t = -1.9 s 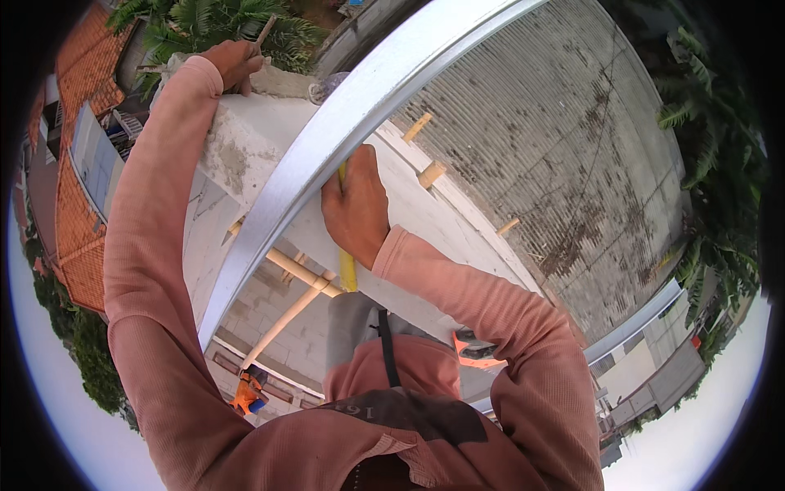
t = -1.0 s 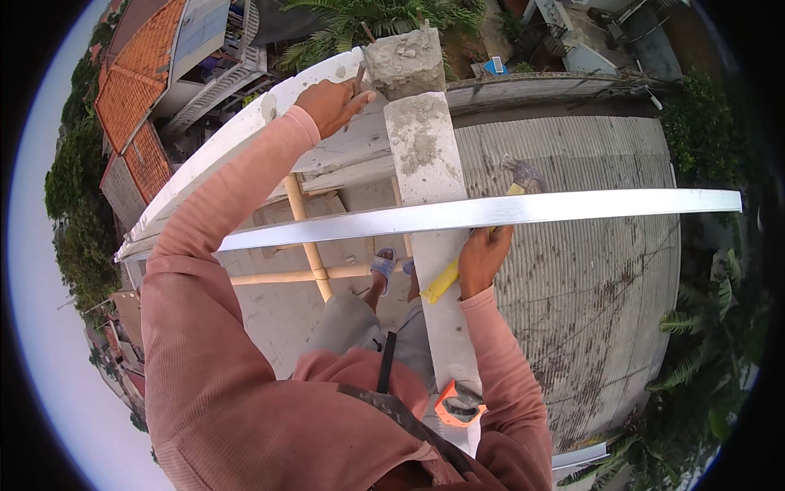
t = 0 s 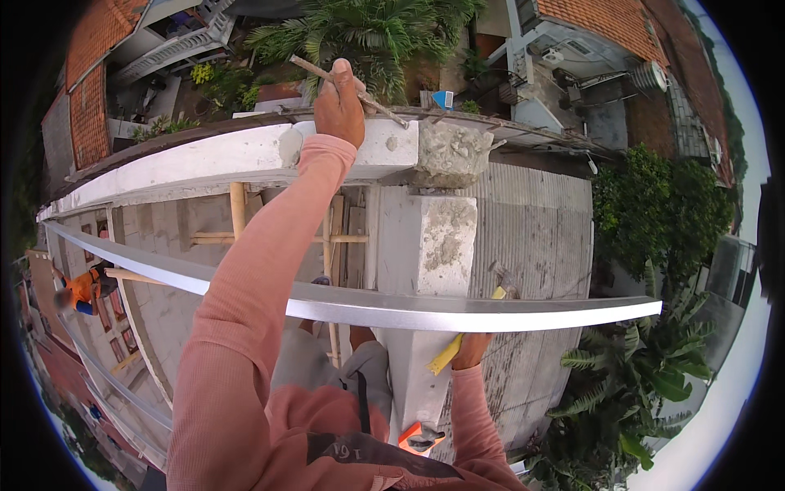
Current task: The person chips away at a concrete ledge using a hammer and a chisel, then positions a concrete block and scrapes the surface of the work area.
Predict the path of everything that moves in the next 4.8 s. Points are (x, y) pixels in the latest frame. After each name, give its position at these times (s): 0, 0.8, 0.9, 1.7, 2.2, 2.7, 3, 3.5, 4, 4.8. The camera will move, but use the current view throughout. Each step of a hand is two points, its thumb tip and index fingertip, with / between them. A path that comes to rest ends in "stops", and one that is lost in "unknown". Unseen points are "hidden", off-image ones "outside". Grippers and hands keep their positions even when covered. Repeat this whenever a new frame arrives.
yellow-handled claw hammer: (476, 322) (473, 327) (461, 355) (426, 367) (427, 365) (428, 364) (426, 362) (440, 373) stops
thin metal rod chisel: (350, 91) (349, 86) (355, 90) (342, 83) (327, 67) (484, 318) (453, 354) (454, 399) (501, 283) (466, 194)
left hand: (343, 61)/(360, 91) (333, 60)/(353, 80) (341, 58)/(359, 79) (331, 51)/(346, 68) (295, 42)/(322, 57) (488, 331)/(475, 312) (449, 369)/(448, 347) (448, 410)/(463, 391) (385, 135)/(370, 101) (392, 153)/(381, 115)
right hand: (476, 312)/(478, 304) (471, 319)/(477, 307) (490, 327)/(480, 323) (417, 374)/(435, 364) (415, 376)/(438, 357) (416, 375)/(440, 358) (416, 373)/(440, 357) (432, 412)/(447, 392) (499, 290)/(501, 285) (479, 201)/(481, 193)

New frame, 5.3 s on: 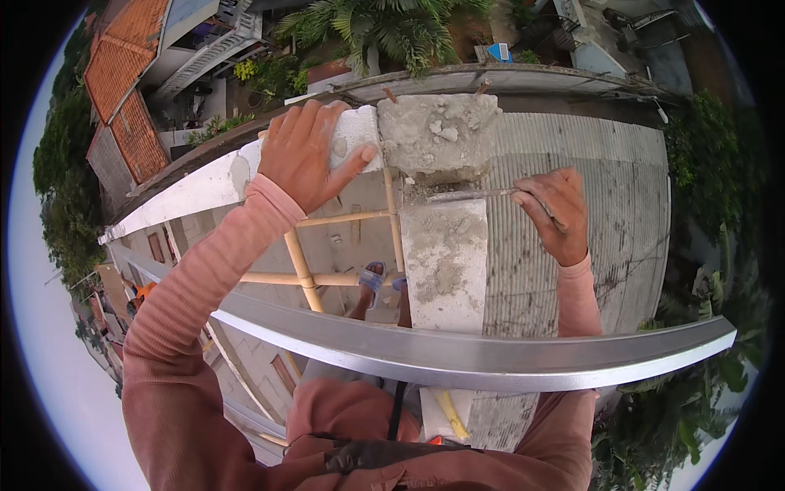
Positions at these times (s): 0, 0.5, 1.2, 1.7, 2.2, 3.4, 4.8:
thin metal rod chisel: (493, 193) (504, 187) (479, 189) (509, 183) (491, 185) (523, 184) hidden
right hand: (518, 195)/(519, 181) (527, 191)/(527, 179) (510, 198)/(511, 186) (539, 191)/(542, 182) (520, 191)/(519, 180) (544, 194)/(544, 183) unknown

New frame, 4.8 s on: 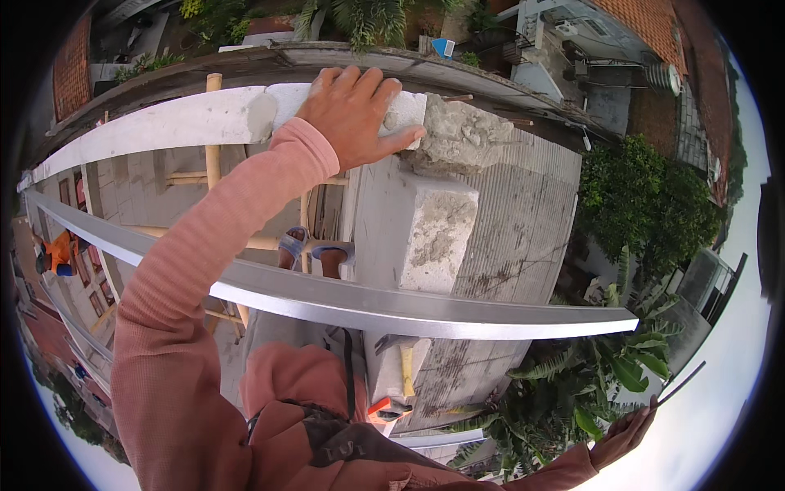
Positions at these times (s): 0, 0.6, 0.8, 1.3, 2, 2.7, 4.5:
thin metal rod chisel: (664, 399) (490, 181) (477, 171) (498, 192) (435, 179) (484, 187) (503, 197)
right hand: (636, 409)/(641, 400) (503, 187)/(517, 189) (483, 182)/(506, 182) (507, 200)/(529, 210) (456, 200)/(462, 202) (495, 198)/(512, 200) (517, 206)/(532, 217)

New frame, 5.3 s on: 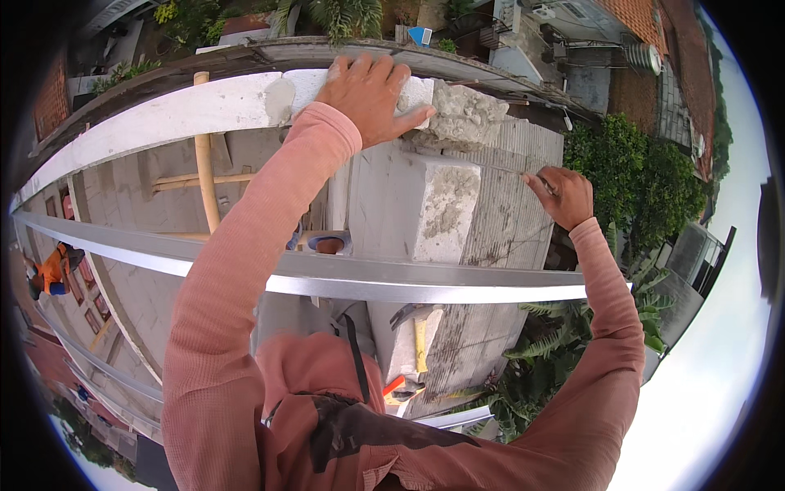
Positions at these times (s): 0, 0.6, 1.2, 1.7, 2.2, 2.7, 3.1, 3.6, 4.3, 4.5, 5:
thin metal rod chisel: (515, 173) (493, 160) (483, 152) (475, 168) (511, 169) (481, 144) (475, 149) (477, 141) (479, 142) (472, 142) (481, 138)
right hand: (524, 173)/(543, 182) (506, 167)/(521, 175) (492, 160)/(496, 157) (488, 162)/(502, 165) (523, 174)/(529, 180) (488, 145)/(498, 155) (481, 149)/(496, 161) (472, 141)/(482, 148) (477, 141)/(488, 150) (470, 141)/(475, 148) (483, 134)/(493, 142)

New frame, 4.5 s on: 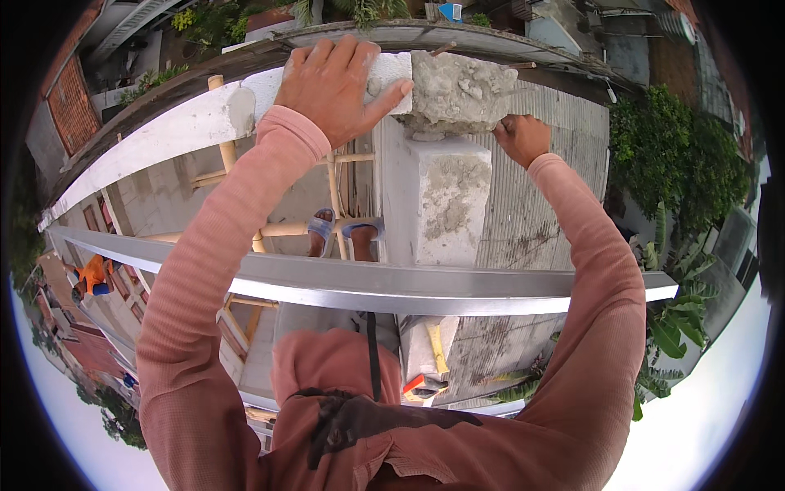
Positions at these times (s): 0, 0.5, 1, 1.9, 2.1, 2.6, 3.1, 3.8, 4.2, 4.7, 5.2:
thin metal rod chisel: (498, 126) (505, 121) (497, 133) (494, 134) (497, 137) (496, 133) (492, 137) (498, 138) (492, 135) (517, 133) (495, 136)
right hand: (495, 125)/(503, 133) (507, 117)/(521, 125) (492, 125)/(500, 126) (492, 132)/(505, 132) (490, 130)/(501, 127) (499, 131)/(510, 132) (489, 133)/(503, 136) (492, 130)/(499, 133) (495, 134)/(506, 139) (534, 132)/(547, 139) (497, 138)/(509, 142)

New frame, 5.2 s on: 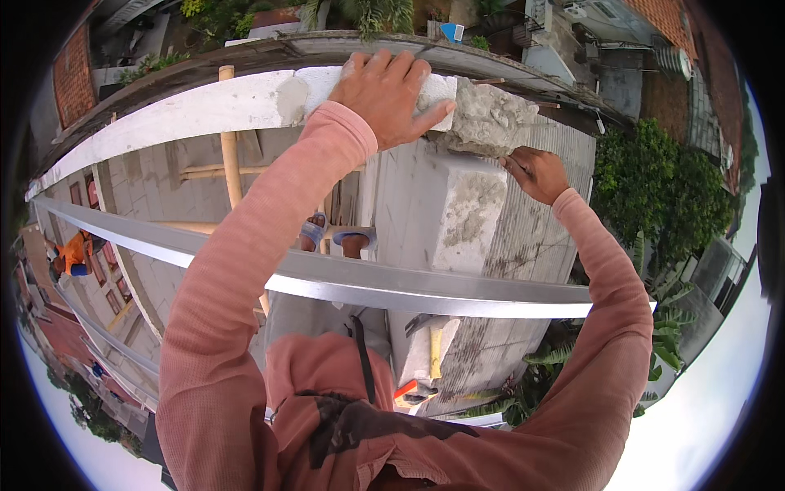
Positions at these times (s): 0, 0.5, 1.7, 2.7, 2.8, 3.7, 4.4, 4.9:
yellow-handled claw hammer: (435, 345) (435, 345) (435, 345) (435, 345) (435, 345) (461, 345) (477, 313) (469, 305)
thin metal rod chisel: (503, 158) (487, 157) (615, 362) (403, 94) (405, 80) (342, 4) outside outside
left hand: (444, 105)/(415, 67) (441, 105)/(412, 69) (441, 94)/(424, 58) (410, 106)/(415, 90) (411, 97)/(409, 83) (386, 15)/(385, 21) outside outside
right hand: (505, 161)/(514, 165) (490, 161)/(501, 165) (596, 392)/(582, 380) (533, 277)/(545, 277) (509, 345)/(515, 355) (453, 344)/(467, 335) (475, 317)/(477, 315) (465, 312)/(463, 311)

